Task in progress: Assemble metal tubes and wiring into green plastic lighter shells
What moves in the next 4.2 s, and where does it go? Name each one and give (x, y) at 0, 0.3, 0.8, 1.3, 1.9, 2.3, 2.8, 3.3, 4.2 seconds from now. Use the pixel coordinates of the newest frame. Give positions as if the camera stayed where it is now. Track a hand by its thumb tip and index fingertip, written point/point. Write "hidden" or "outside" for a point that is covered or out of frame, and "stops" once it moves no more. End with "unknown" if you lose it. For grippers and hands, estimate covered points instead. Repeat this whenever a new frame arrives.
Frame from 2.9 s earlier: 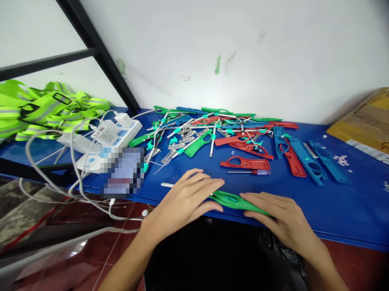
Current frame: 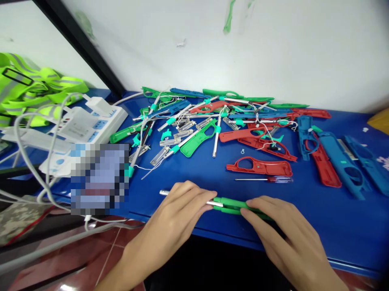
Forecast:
left hand: (207, 208)/(219, 196) (207, 206)/(218, 196) (199, 209)/(221, 202) (204, 209)/(221, 200) (204, 209)/(219, 203) (206, 207)/(218, 198) (208, 204)/(215, 201) (205, 203)/(214, 202) (213, 199)/(214, 193)
right hand: (263, 225)/(237, 211) (268, 222)/(237, 209) (270, 221)/(236, 213) (263, 216)/(238, 212) (244, 219)/(236, 211) (237, 222)/(233, 205) (243, 217)/(242, 196) (241, 216)/(239, 194) (237, 220)/(235, 196)

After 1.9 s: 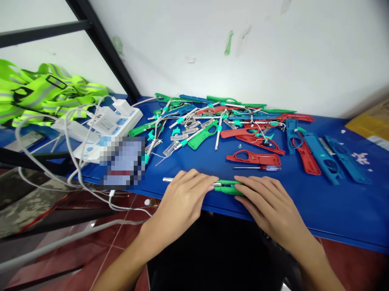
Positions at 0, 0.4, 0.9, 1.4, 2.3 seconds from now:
left hand: (208, 186)/(220, 182) (210, 185)/(220, 180) (212, 184)/(217, 183) (209, 183)/(216, 184) (215, 181)/(216, 178)
right hand: (240, 196)/(234, 188) (234, 199)/(231, 184) (239, 194)/(239, 176) (238, 193)/(236, 176) (234, 196)/(233, 178)

